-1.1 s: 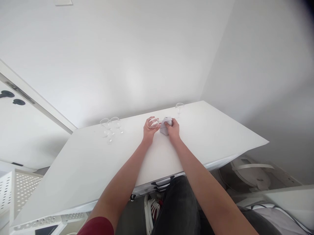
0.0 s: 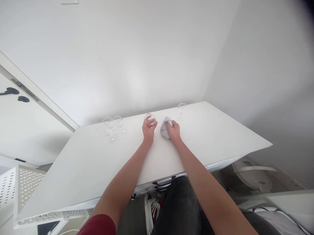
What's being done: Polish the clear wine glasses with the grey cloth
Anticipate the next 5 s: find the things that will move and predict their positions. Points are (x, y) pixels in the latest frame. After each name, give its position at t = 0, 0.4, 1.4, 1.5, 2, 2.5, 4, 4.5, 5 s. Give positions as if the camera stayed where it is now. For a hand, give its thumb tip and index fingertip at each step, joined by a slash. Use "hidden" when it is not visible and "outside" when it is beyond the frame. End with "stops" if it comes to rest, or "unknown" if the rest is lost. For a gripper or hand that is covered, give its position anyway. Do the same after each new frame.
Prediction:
grey cloth: (165, 128) (159, 131) (185, 131) (190, 129) (189, 124) (189, 122) (142, 146) (120, 131) (146, 118)
clear wine glass: (151, 121) (152, 122) (188, 118) (193, 116) (192, 111) (190, 108) stops
clear wine glass: (119, 123) (119, 123) (119, 123) (119, 123) (119, 123) (119, 123) (119, 123) (118, 123) (141, 111)
left hand: (156, 122)/(151, 117) (158, 122)/(152, 118) (155, 121)/(156, 122) (156, 122)/(157, 123) (157, 122)/(158, 125) (157, 123)/(158, 126) (148, 122)/(150, 130) (148, 121)/(147, 130) (150, 121)/(152, 124)
right hand: (167, 123)/(167, 125) (160, 134)/(153, 129) (187, 132)/(182, 128) (191, 131)/(187, 126) (191, 125)/(188, 121) (190, 125)/(187, 121) (146, 146)/(140, 144) (124, 132)/(115, 121) (149, 113)/(148, 112)

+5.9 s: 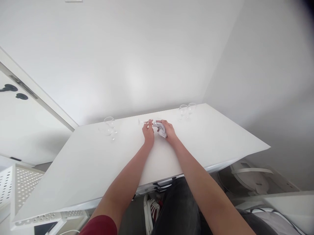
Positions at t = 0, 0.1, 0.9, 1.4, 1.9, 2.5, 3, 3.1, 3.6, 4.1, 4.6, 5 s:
grey cloth: (161, 129) (159, 130) (153, 125) (157, 123) (159, 122) (158, 124) (159, 124) (160, 125) (160, 124) (161, 123) (163, 117) (177, 118)
clear wine glass: (151, 123) (149, 122) (148, 122) (152, 122) (153, 119) (152, 121) (153, 121) (153, 121) (153, 120) (154, 120) (154, 123) (166, 123)
right hand: (161, 122)/(159, 122) (160, 123)/(157, 121) (156, 128)/(156, 124) (157, 125)/(161, 123) (161, 123)/(164, 124) (159, 124)/(163, 124) (160, 124)/(163, 124) (162, 123)/(164, 124) (161, 123)/(164, 124) (164, 121)/(166, 123) (166, 119)/(163, 118) (174, 121)/(175, 121)

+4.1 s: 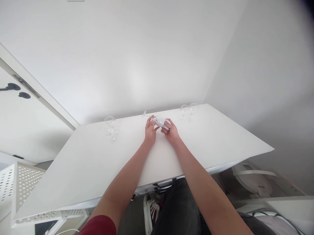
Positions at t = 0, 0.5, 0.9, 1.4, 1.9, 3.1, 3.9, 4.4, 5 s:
grey cloth: (161, 123) (164, 117) (178, 118) (174, 120) (166, 119) (174, 124) (161, 123) (173, 120) (158, 124)
clear wine glass: (155, 120) (154, 123) (167, 123) (168, 121) (164, 120) (172, 122) (164, 122) (173, 122) (155, 118)
left hand: (154, 120)/(154, 117) (154, 121)/(155, 120) (162, 125)/(165, 123) (167, 128)/(168, 130) (165, 125)/(166, 131) (168, 130)/(169, 131) (163, 132)/(163, 133) (166, 128)/(167, 130) (158, 124)/(154, 130)
right hand: (164, 121)/(167, 123) (167, 119)/(164, 118) (175, 121)/(176, 121) (174, 122)/(176, 123) (171, 119)/(166, 122) (178, 120)/(175, 120) (162, 126)/(160, 120) (177, 120)/(174, 120) (161, 122)/(158, 121)

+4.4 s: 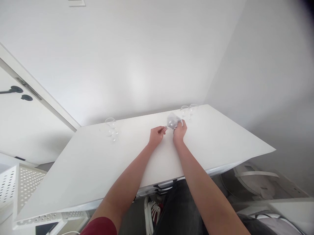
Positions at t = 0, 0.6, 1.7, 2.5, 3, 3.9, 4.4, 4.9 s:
grey cloth: (173, 121) (159, 125) (162, 126) (158, 132) (164, 127) (159, 136) (193, 134) (195, 131)
clear wine glass: (173, 123) (155, 119) (148, 123) (151, 124) (148, 123) (158, 124) (194, 119) (194, 118)
left hand: (166, 129)/(167, 131) (158, 125)/(154, 131) (147, 120)/(150, 119) (156, 122)/(151, 117) (152, 121)/(148, 117) (161, 124)/(153, 117) (157, 123)/(158, 123) (157, 124)/(159, 125)
right hand: (177, 121)/(174, 122) (161, 123)/(158, 122) (166, 122)/(164, 125) (155, 129)/(155, 130) (162, 128)/(163, 124) (161, 139)/(157, 137) (193, 136)/(191, 130) (195, 133)/(194, 125)

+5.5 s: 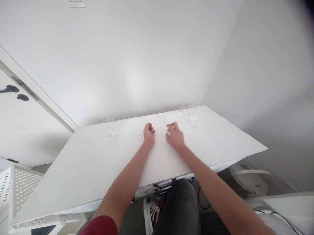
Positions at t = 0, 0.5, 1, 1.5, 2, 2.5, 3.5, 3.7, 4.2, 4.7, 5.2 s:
grey cloth: (168, 134) (112, 135) (148, 123) (165, 124) (165, 123) (159, 126) (156, 126) (158, 125) stops
clear wine glass: (111, 133) (109, 131) (139, 113) (149, 123) (151, 123) (151, 124) (152, 123) (153, 122) stops
right hand: (167, 133)/(166, 127) (116, 140)/(109, 129) (145, 121)/(145, 119) (168, 120)/(166, 120) (169, 120)/(171, 123) (161, 125)/(166, 124) (157, 131)/(157, 119) (160, 127)/(160, 118) (161, 125)/(162, 117) stops

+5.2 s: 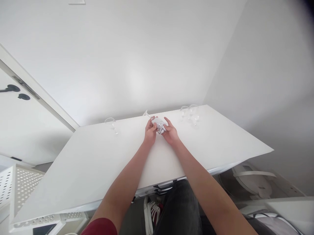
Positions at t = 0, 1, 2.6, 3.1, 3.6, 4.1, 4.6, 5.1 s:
grey cloth: (159, 125) (167, 123) hidden (176, 121) (160, 123) (166, 125) (158, 130) (162, 128)
clear wine glass: (155, 121) (161, 123) (170, 118) (175, 122) (159, 119) (169, 118) (153, 124) (153, 124)
left hand: (156, 122)/(155, 118) (161, 125)/(156, 119) (163, 126)/(162, 133) (168, 132)/(166, 137) (160, 127)/(162, 131) (157, 124)/(158, 123) (153, 121)/(152, 119) (153, 121)/(152, 119)
right hand: (163, 124)/(164, 117) (171, 120)/(172, 117) unknown

